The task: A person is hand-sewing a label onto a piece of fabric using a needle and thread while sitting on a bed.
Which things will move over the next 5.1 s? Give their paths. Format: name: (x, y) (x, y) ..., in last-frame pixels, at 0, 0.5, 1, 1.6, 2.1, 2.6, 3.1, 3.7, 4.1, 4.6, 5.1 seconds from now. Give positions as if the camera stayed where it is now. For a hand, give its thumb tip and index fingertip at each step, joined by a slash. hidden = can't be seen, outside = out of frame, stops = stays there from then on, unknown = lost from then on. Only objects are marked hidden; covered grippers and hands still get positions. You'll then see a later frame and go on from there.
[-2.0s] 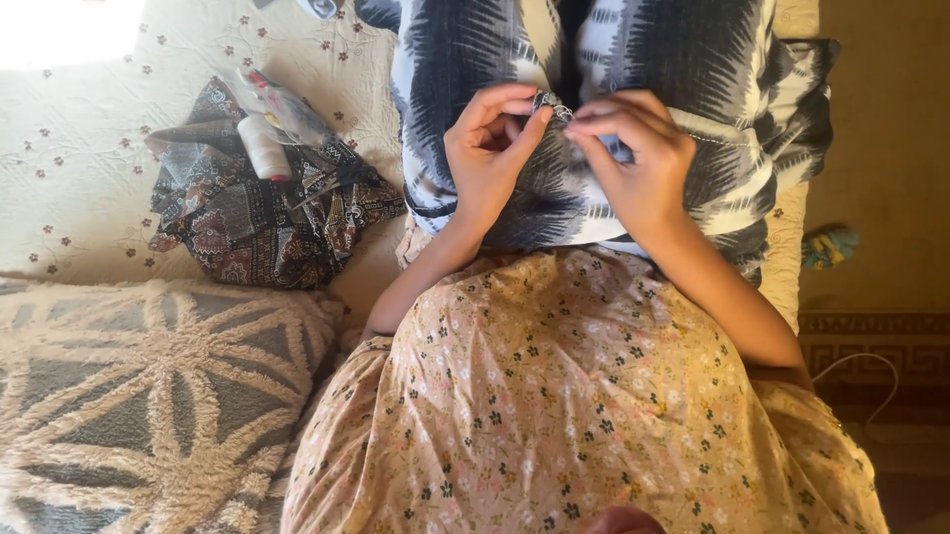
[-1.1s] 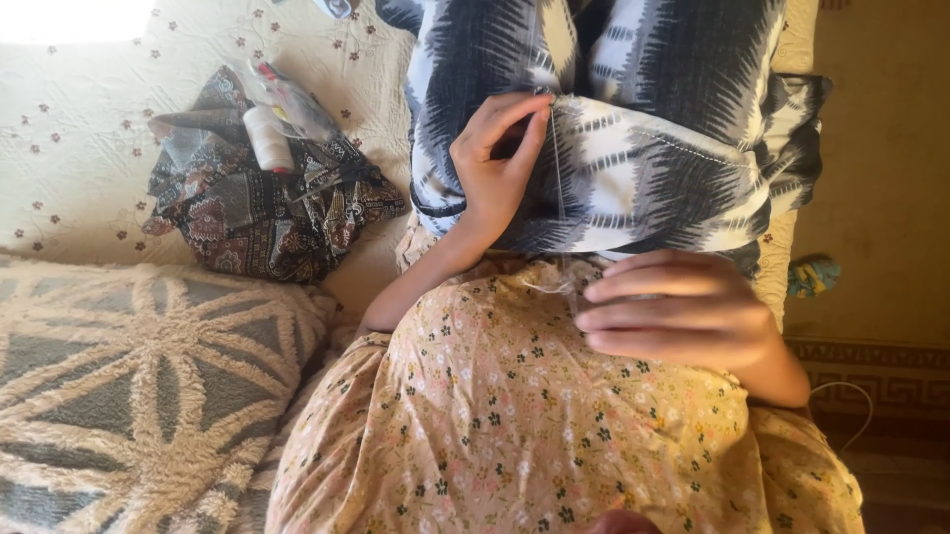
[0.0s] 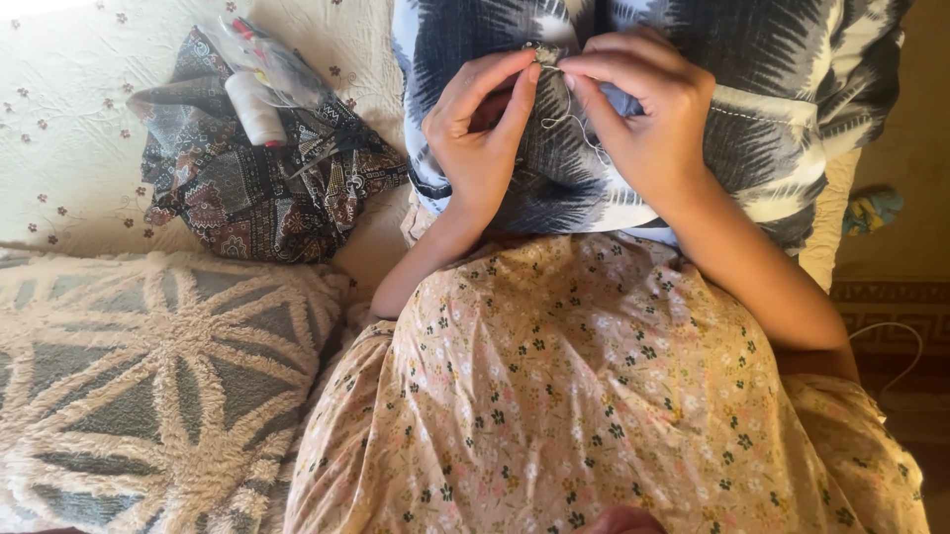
black and white patterned fabric: (564, 141) (565, 143) (568, 148) (576, 146) (576, 149) (579, 159) (593, 150) (583, 148) (578, 165) (567, 172) (581, 163)
needle with white thread: (551, 67) (553, 64) (557, 65) (563, 76) (562, 96) (577, 97) (617, 82) (599, 172) (585, 143) (572, 111) (607, 130)
left hand: (532, 74)/(532, 59) (536, 76)/(532, 60) (545, 79)/(546, 67) (537, 82)/(526, 57) (547, 95)/(532, 58) (548, 99)/(530, 68) (544, 99)/(523, 71) (552, 101)/(531, 81) (553, 103)/(532, 88) (559, 110)/(535, 93) (553, 109)/(533, 99)
right hand: (566, 65)/(563, 65) (568, 63)/(562, 64) (565, 65)/(565, 66) (571, 66)/(569, 73) (557, 95)/(574, 81) (584, 98)/(591, 84) (617, 89)/(627, 70) (694, 147)/(677, 187) (593, 130)/(610, 122) (582, 116)/(581, 118) (626, 166)/(612, 132)

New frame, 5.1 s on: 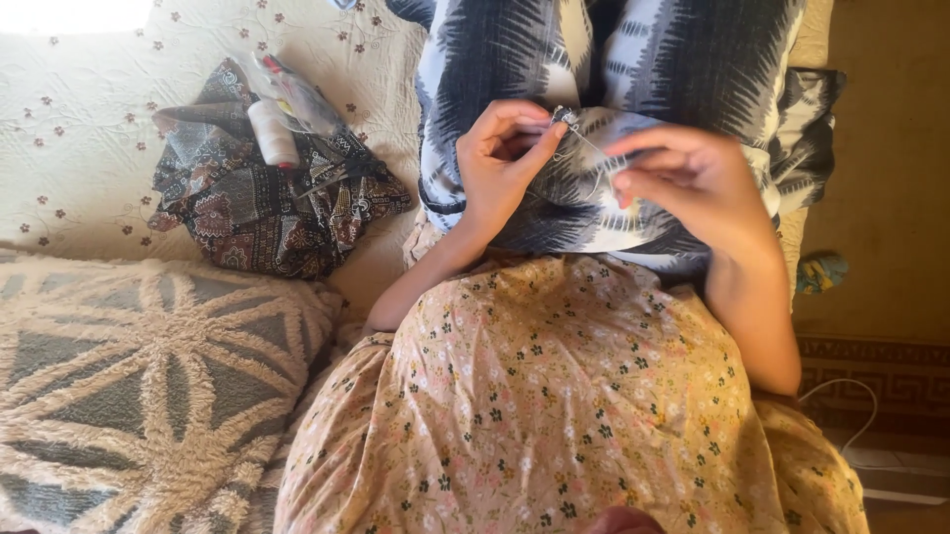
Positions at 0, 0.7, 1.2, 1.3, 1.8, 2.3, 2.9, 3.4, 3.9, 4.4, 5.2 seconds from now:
black and white patterned fabric: (582, 178) (599, 172) (597, 180) (601, 180) (582, 156) (572, 154) (542, 157) (570, 150) (573, 149) (579, 151) (564, 151)
needle with white thread: (604, 153) (596, 124) (547, 100) (541, 95) (507, 58) (518, 76) (488, 69) (491, 71) (484, 62) (461, 69) (411, 59)
left hand: (561, 131)/(545, 122) (567, 125)/(549, 116) (554, 117)/(543, 111) (550, 117)/(538, 111) (522, 95)/(520, 79) (510, 82)/(513, 76) (508, 72)/(509, 76) (503, 76)/(507, 76) (488, 72)/(497, 68) (447, 55)/(463, 58) (375, 43)/(388, 40)
right hand: (620, 183)/(608, 155) (623, 113)/(603, 115) (549, 45)/(527, 55) (532, 37)/(506, 47) outside (523, 20)/outside (558, 117)/(561, 124) (612, 153)/(618, 154) (626, 148)/(637, 150) (646, 144)/(633, 129) (554, 92)/(544, 70)

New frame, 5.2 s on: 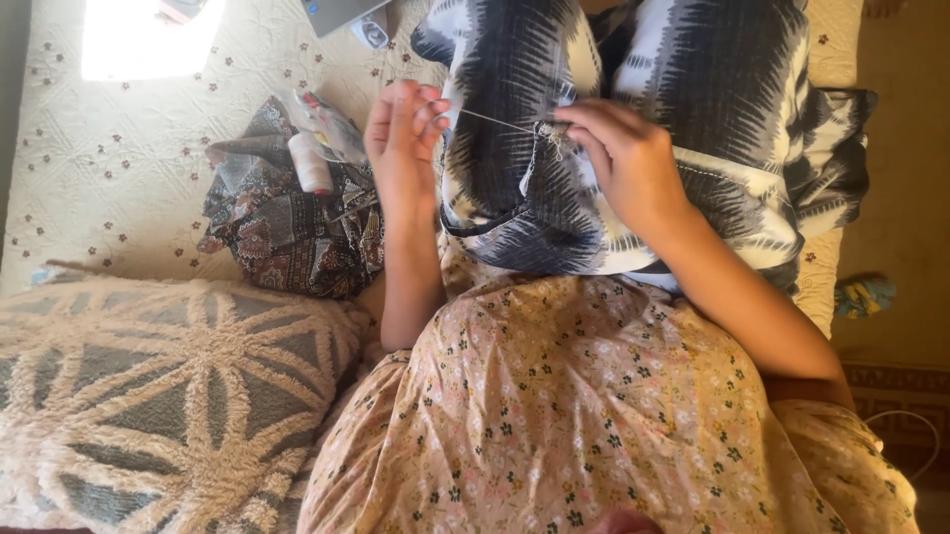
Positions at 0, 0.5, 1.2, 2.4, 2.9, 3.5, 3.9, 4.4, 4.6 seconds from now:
black and white patterned fabric: (582, 185) (588, 190) (593, 195) (596, 192) (631, 176) (631, 176) (631, 176) (631, 176) (622, 183)
needle with white thread: (438, 104) (242, 105) (142, 137) (247, 182) (604, 212) (608, 231) (711, 209) (724, 201) (729, 198)
left hand: (405, 91)/(417, 88) (227, 103)/(231, 100) (153, 135)/(126, 121) (211, 202)/(208, 188) (601, 226)/(614, 214) (605, 248)/(617, 241) (549, 254)/(565, 251) (517, 198)/(531, 193) (537, 161)/(531, 152)
right hand: (571, 131)/(561, 112) (587, 146)/(585, 111) (582, 138)/(575, 126) (607, 154)/(606, 133) (610, 206)/(597, 194) (613, 218)/(597, 222) (781, 174)/(775, 154) unknown

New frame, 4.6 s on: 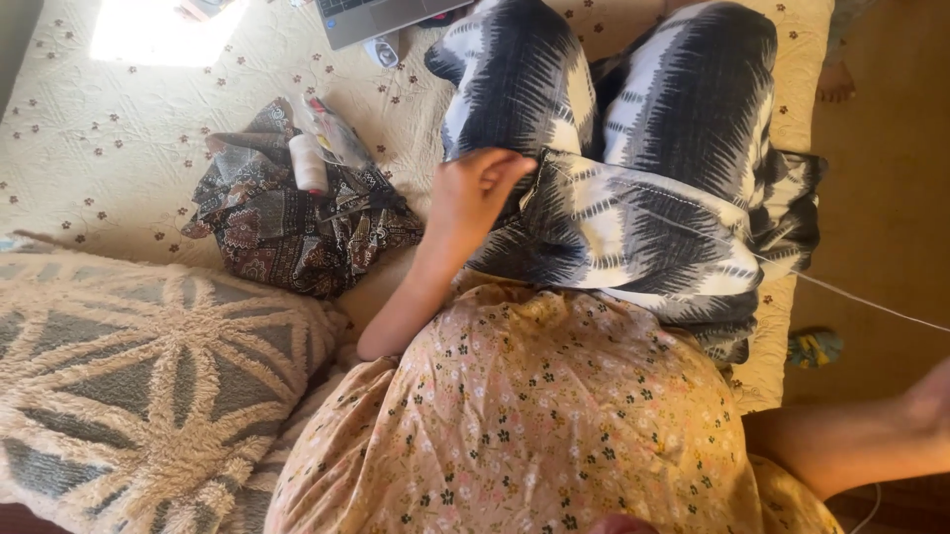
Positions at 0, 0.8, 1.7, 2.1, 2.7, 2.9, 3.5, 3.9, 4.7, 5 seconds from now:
black and white patterned fabric: (606, 205) (608, 204) (650, 224) (641, 219) (632, 213) (635, 211) (619, 221) stops
needle with white thread: (699, 219) (714, 215) (830, 275) (828, 327) (820, 513) (750, 236) (654, 164) (656, 164) stops
left hand: (533, 169)/(528, 163) (559, 147)/(548, 154) (659, 173)/(659, 167) (644, 164)/(639, 159) (631, 157)/(635, 150) (636, 159)/(645, 151) (636, 155)/(639, 155) (638, 155)/(643, 153) (641, 152)/(643, 144) (644, 159)/(645, 155)

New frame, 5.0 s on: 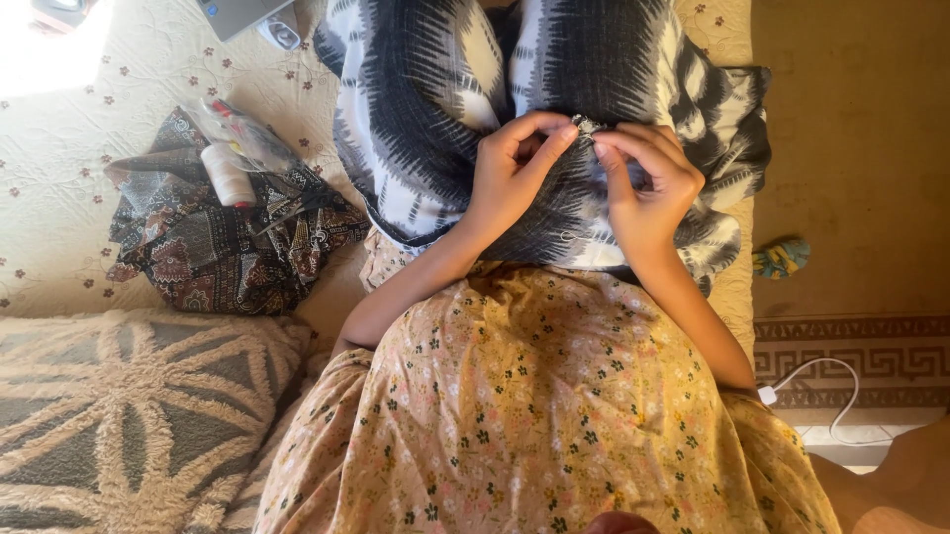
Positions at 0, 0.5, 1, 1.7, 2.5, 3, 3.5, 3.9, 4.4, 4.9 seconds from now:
black and white patterned fabric: (570, 190) (570, 190) (570, 194) (571, 194) (578, 187) (575, 186) (567, 182) (567, 202) (566, 197) (565, 208)
needle with white thread: (592, 135) (591, 137) (592, 144) (591, 145) (646, 116) hidden hidden hidden hidden hidden
black smartphone: hidden hidden hidden hidden hidden hidden hidden outside (625, 2) (630, 0)
left hand: (572, 129)/(573, 123) (575, 133)/(578, 128) (579, 133)/(581, 130) (575, 137)/(581, 129) (571, 146)/(580, 139) (570, 163)/(573, 159) (569, 160)/(575, 158) (570, 161)/(580, 169) (565, 158)/(572, 159) (564, 163)/(571, 166)
right hand: (601, 133)/(596, 134) (600, 135)/(599, 135) (597, 143)/(598, 143) (595, 140)/(596, 143) (677, 101)/(666, 105) unknown

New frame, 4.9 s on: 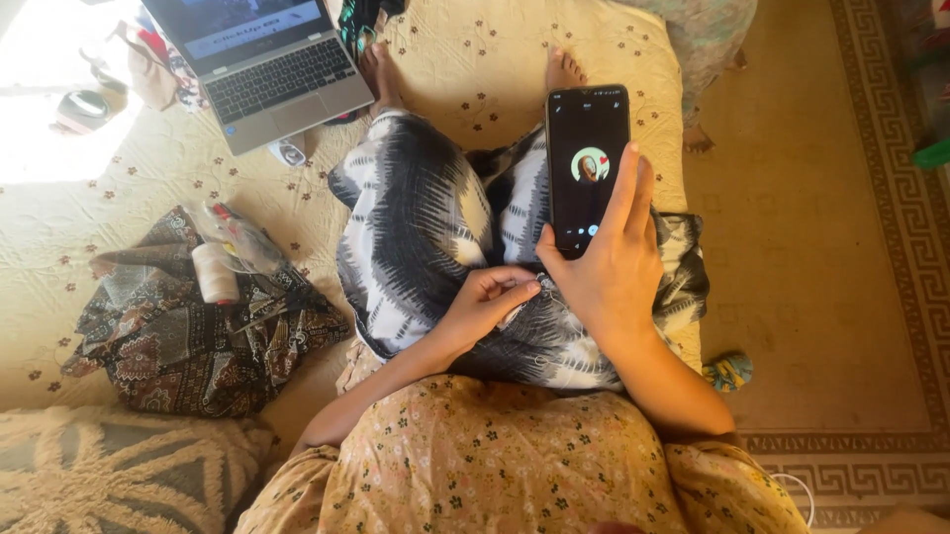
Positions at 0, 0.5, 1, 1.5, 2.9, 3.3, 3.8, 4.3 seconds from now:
needle with white thread: hidden hidden (566, 302) (560, 306) hidden (552, 299) (552, 296) (537, 329)
left hand: (537, 286)/(543, 287) (536, 284)/(544, 287) (542, 295)/(548, 295) (548, 299)/(553, 298) (528, 273)/(527, 277) stops
right hand: (551, 235)/(637, 151) (538, 242)/(662, 161) (568, 313)/(570, 306) (566, 304)/(565, 303) unknown

